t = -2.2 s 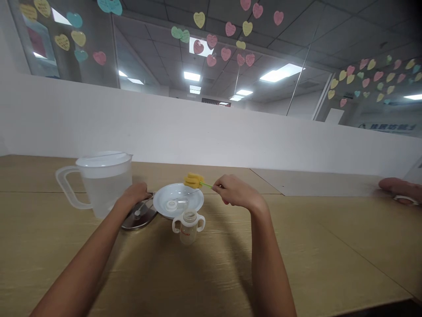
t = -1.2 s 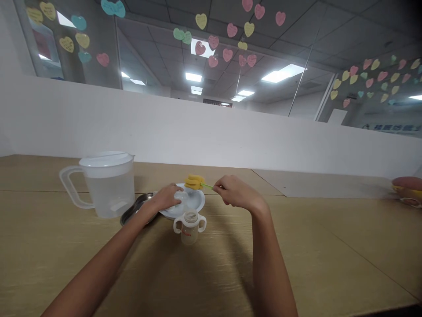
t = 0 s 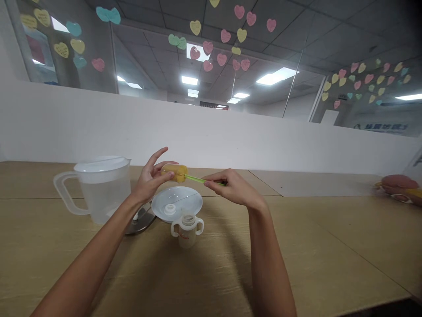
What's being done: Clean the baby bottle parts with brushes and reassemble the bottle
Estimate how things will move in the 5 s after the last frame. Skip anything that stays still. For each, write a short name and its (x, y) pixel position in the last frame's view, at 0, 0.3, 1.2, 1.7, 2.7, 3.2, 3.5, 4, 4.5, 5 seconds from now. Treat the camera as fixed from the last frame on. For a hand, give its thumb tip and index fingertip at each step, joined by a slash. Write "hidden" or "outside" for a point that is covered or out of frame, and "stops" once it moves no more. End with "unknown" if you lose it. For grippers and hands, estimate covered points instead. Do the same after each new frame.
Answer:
yellow sponge brush with green handle: (187, 176) (185, 182) (195, 176) (190, 181) (205, 184) (205, 184) (204, 184) (208, 182) (201, 186) (195, 183)
clear plastic bottle cap: (168, 172) (171, 180) (177, 170) (173, 176) (147, 207) (146, 213) hidden hidden hidden (146, 213)
clear silicone nipple: hidden hidden hidden hidden hidden hidden hidden (182, 190) (188, 180) (185, 180)
left hand: (176, 173)/(168, 149) (174, 167)/(173, 185) (181, 182)/(180, 155) (175, 167)/(175, 163) (145, 209)/(155, 192) (148, 208)/(159, 193) (176, 195)/(181, 193) (185, 190)/(182, 194) (186, 180)/(187, 178) (182, 179)/(183, 177)
right hand: (210, 183)/(214, 197) (202, 188)/(209, 200) (214, 183)/(227, 197) (212, 189)/(207, 196) (221, 188)/(228, 199) (221, 189)/(229, 198) (220, 189)/(229, 199) (222, 187)/(223, 196) (213, 189)/(216, 201) (208, 188)/(210, 196)

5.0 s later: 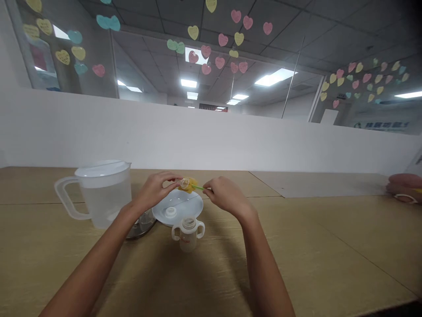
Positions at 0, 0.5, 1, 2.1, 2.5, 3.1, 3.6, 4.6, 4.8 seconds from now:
yellow sponge brush with green handle: (195, 186) (195, 191) (193, 193) (185, 192) (184, 189) (191, 184) (193, 184) (185, 187) (183, 187)
clear silicone nipple: (185, 183) (182, 188) (179, 192) (131, 220) (134, 230) stops
white screw collar ring: (171, 212) (171, 212) (171, 212) (171, 212) (171, 212) (171, 212) (174, 210) (164, 185) (165, 183)
left hand: (182, 182)/(183, 180) (181, 184)/(179, 188) (180, 184)/(171, 193) (127, 216)/(130, 213) (134, 223)/(131, 217) (171, 206)/(168, 208) (175, 212)/(174, 208) (169, 175)/(170, 192) (167, 184)/(168, 187)
right hand: (208, 191)/(210, 199) (205, 193)/(206, 197) (203, 195)/(204, 198) (200, 196)/(203, 207) (200, 194)/(204, 205) (206, 188)/(206, 199) (207, 188)/(210, 200) (204, 193)/(199, 199) (203, 192)/(197, 198)

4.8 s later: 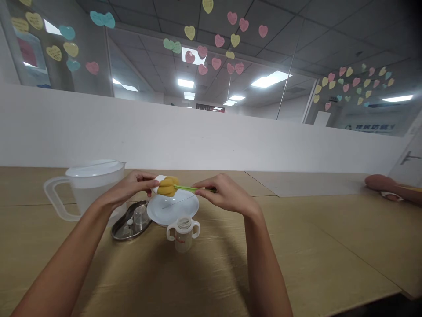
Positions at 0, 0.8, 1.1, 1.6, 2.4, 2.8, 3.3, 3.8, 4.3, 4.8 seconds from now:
yellow sponge brush with green handle: (177, 187) (162, 181) (171, 181) (192, 174) (190, 179) (191, 181) (192, 182) (193, 186) (202, 192) (200, 183)
white screw collar ring: (159, 183) (140, 177) (150, 175) (135, 191) (135, 226) stops
left hand: (162, 184)/(163, 187) (150, 167)/(144, 185) (154, 179)/(158, 169) (140, 196)/(139, 188) (144, 226)/(143, 216) (146, 224)/(146, 212) (141, 227)/(144, 219) (139, 213)/(139, 201) (113, 190)/(105, 181) (180, 246)/(192, 219)
right hand: (198, 192)/(192, 198) (182, 191)/(174, 190) (189, 187)/(184, 195) (204, 179)/(207, 190) (203, 183)/(201, 190) (204, 183)/(201, 190) (204, 184)/(203, 194) (205, 188)/(207, 198) (212, 193)/(215, 200) (212, 187)/(217, 194)

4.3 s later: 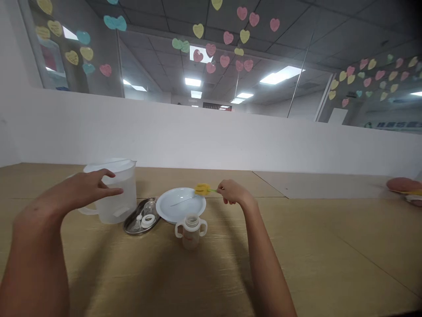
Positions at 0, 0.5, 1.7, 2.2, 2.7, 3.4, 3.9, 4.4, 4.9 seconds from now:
yellow sponge brush with green handle: (210, 190) (208, 181) (196, 177) (191, 184) (181, 178) (184, 174) (222, 172) (200, 172) (199, 175)
baby bottle with white handles: (191, 233) (192, 231) (159, 176) (172, 181) (164, 174) (167, 177) (163, 180) (165, 179) (168, 181)
left hand: (126, 186)/(119, 177) (189, 242)/(200, 216) (175, 180)/(173, 163) (173, 186)/(183, 173) (168, 178)/(173, 165) (170, 180)/(176, 165) (169, 185)/(173, 171) (176, 186)/(175, 169) (176, 188)/(180, 171)
right hand: (220, 192)/(223, 199) (221, 186)/(226, 193) (214, 181)/(218, 195) (204, 186)/(203, 198) (196, 176)/(206, 195) (193, 175)/(201, 183) (241, 160)/(248, 175) (223, 163)/(232, 177) (223, 161)/(233, 174)

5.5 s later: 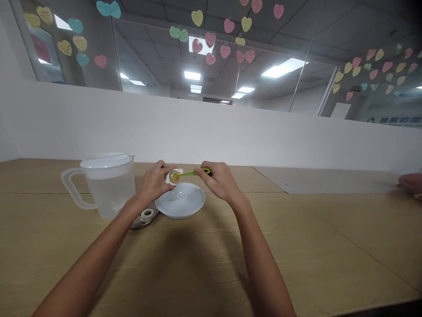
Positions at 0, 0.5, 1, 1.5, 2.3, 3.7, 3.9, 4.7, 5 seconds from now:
yellow sponge brush with green handle: (185, 174) (194, 174) (222, 160) (224, 181) (209, 199) hidden hidden hidden hidden
baby bottle with white handles: (170, 178) (169, 179) (169, 174) (174, 174) (207, 221) (205, 222) (205, 222) (203, 221) (200, 223)
left hand: (174, 184)/(180, 170) (171, 182)/(178, 170) (168, 181)/(184, 180) (182, 183)/(180, 162) (211, 235)/(215, 215) unknown
right hand: (196, 169)/(202, 179) (216, 165)/(221, 177) (246, 153)/(252, 167) (233, 171)/(235, 178) (217, 213)/(219, 213) (220, 185)/(228, 193) (215, 193)/(224, 197) (203, 220)/(197, 203) (198, 214)/(198, 196)

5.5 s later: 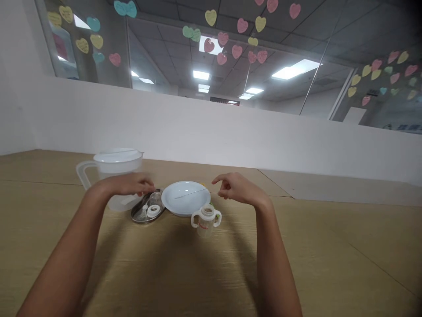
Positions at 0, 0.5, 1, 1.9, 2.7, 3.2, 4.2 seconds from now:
clear silicone nipple: (142, 215) (142, 215) (142, 215) (142, 215) (142, 215) (143, 208) (190, 180)
left hand: (155, 186)/(153, 186) (148, 208)/(148, 204) (146, 213)/(146, 208) (142, 204)/(146, 205) (145, 201)/(152, 200) (145, 203)/(152, 202) (188, 176)/(190, 173)
right hand: (222, 195)/(213, 187) (229, 189)/(216, 185) (223, 187)/(216, 185) (218, 189)/(214, 185) (217, 190)/(214, 187) (217, 190)/(214, 186) (191, 187)/(191, 186)

